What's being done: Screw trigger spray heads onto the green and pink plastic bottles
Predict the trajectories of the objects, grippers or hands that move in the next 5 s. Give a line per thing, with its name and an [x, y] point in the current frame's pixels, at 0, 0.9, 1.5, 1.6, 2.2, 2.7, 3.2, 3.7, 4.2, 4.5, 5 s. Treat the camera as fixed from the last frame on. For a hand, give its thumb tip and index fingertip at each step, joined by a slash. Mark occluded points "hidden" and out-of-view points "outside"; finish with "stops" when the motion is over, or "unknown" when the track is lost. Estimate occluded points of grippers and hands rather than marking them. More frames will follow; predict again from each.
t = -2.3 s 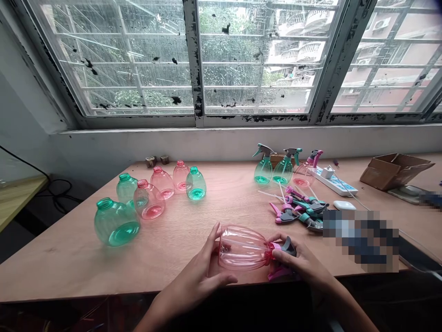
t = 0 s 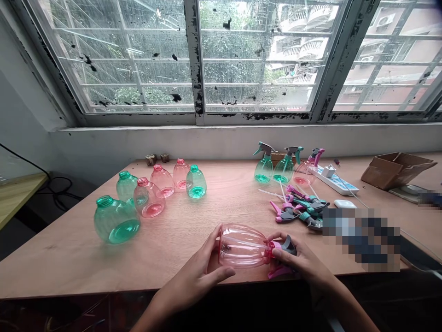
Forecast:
pink plastic bottle with trigger spray head: [248, 246] [248, 247] [249, 247] [249, 249] [250, 251] [250, 254] [249, 241] [252, 211] [247, 168] stops
left hand: [232, 269]/[220, 225] [234, 277]/[220, 222] [232, 272]/[223, 224] [231, 274]/[224, 223] [233, 275]/[224, 224] [238, 285]/[228, 227] [234, 268]/[216, 217] [236, 281]/[223, 221] [234, 277]/[227, 226] [235, 276]/[229, 227] [236, 281]/[234, 234]
right hand: [271, 249]/[268, 246] [271, 249]/[268, 245] [272, 251]/[268, 246] [271, 253]/[268, 246] [274, 251]/[266, 246] [278, 236]/[267, 244] [315, 220]/[276, 238] [281, 189]/[272, 194] [245, 155]/[246, 157] [246, 158]/[248, 156] [212, 179]/[225, 183]

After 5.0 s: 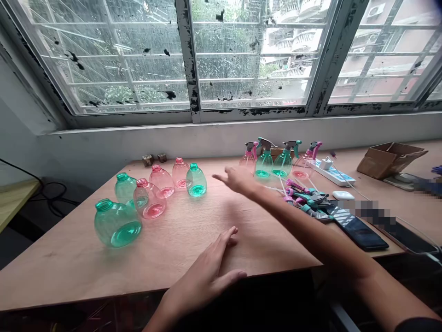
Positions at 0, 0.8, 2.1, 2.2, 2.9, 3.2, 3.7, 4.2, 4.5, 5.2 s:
green plastic bottle: [196, 182] [250, 222] [247, 243] [247, 244] [245, 241] [223, 225] [224, 231] [228, 233] [235, 238] [248, 241]
teal and grey trigger spray head: hidden hidden [306, 196] [306, 196] [314, 185] [306, 207] [313, 223] [314, 224] [307, 227] [290, 230]
left hand: [243, 275]/[238, 230] [240, 258]/[216, 213] [241, 270]/[227, 224] [241, 270]/[227, 224] [241, 266]/[224, 222] [214, 230]/[207, 215] [203, 226]/[206, 213] [206, 229]/[209, 215] [217, 235]/[217, 218] [241, 266]/[227, 225]
right hand: [212, 177]/[225, 180] [252, 233]/[246, 215] [293, 201]/[298, 187] [293, 200]/[298, 187] [308, 189]/[314, 182] [323, 195]/[297, 203] [317, 205]/[310, 212] [323, 204]/[311, 211] [308, 207]/[303, 210] [271, 241]/[271, 233]

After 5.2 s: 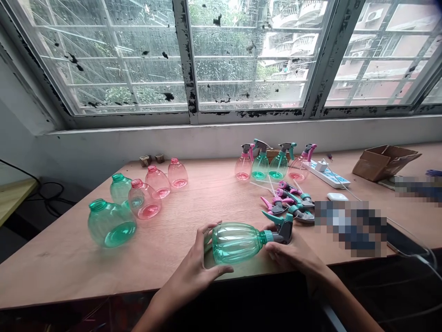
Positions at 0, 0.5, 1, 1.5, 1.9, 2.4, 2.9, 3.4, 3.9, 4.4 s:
green plastic bottle: [238, 243] [242, 251] [241, 251] [240, 252] [242, 251] [243, 252] stops
teal and grey trigger spray head: [282, 231] [288, 238] [291, 236] [290, 237] [292, 235] stops
left hand: [232, 268]/[220, 226] [234, 279]/[229, 228] [232, 276]/[218, 223] [224, 260]/[221, 225] [232, 279]/[222, 225] [234, 284]/[223, 225] [226, 263]/[223, 225] [229, 269]/[221, 224] [232, 276]/[221, 224] [236, 292]/[222, 223]
right hand: [262, 243]/[263, 235] [268, 251]/[269, 245] [271, 247]/[271, 241] [269, 251]/[269, 242] [271, 246]/[269, 239] [272, 246]/[272, 242] [270, 249]/[269, 243] [271, 246]/[271, 241] stops

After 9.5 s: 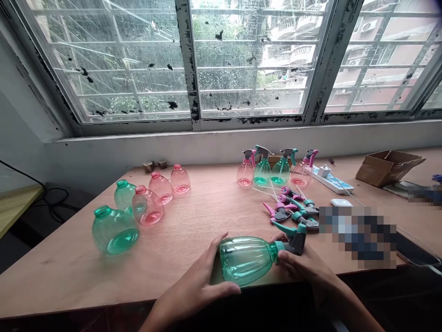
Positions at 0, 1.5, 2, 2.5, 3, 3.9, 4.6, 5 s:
teal and grey trigger spray head: [294, 241] [296, 248] [295, 248] [297, 251] [297, 248] [297, 245] [297, 247] [298, 249]
left hand: [237, 290]/[227, 234] [236, 288]/[223, 230] [231, 274]/[222, 229] [229, 273]/[221, 229] [233, 279]/[225, 233] [235, 285]/[223, 230] [236, 292]/[224, 230] [232, 280]/[223, 232]
right hand: [277, 251]/[273, 246] [275, 259]/[273, 252] [274, 259]/[271, 253] [276, 263]/[272, 257] [276, 258]/[273, 252] [276, 255]/[272, 248] [275, 257]/[271, 252] [275, 260]/[271, 252]

